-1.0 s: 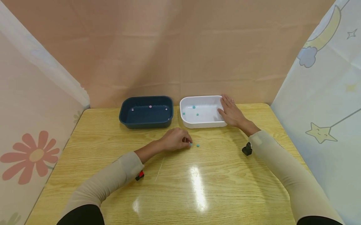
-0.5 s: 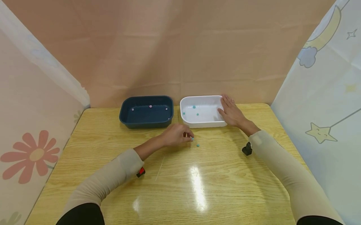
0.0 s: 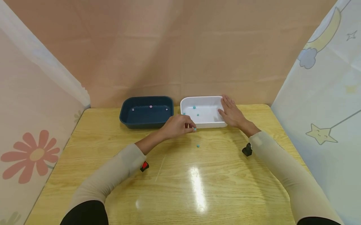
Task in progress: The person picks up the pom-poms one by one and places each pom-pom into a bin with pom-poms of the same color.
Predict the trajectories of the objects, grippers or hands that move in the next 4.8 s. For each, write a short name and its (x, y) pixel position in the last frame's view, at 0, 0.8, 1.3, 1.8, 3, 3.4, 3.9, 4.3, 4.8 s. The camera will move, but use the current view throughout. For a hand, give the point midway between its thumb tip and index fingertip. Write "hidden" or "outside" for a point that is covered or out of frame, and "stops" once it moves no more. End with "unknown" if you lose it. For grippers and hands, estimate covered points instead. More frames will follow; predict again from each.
small blue pom-pom: (194, 129) (193, 112) (192, 104) (189, 104) (189, 114) stops
left hand: (198, 131) (196, 112) (196, 105) (193, 104) (193, 107) (197, 111) (197, 120) (198, 129) (200, 138)

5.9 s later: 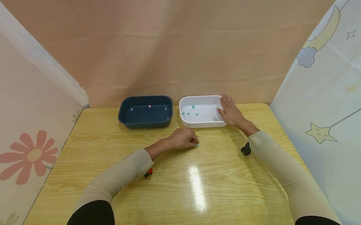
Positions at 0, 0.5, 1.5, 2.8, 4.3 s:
small blue pom-pom: (197, 146) (197, 145) (198, 137) (191, 109) (187, 109)
left hand: (201, 147) (201, 148) (202, 139) (194, 110) unknown

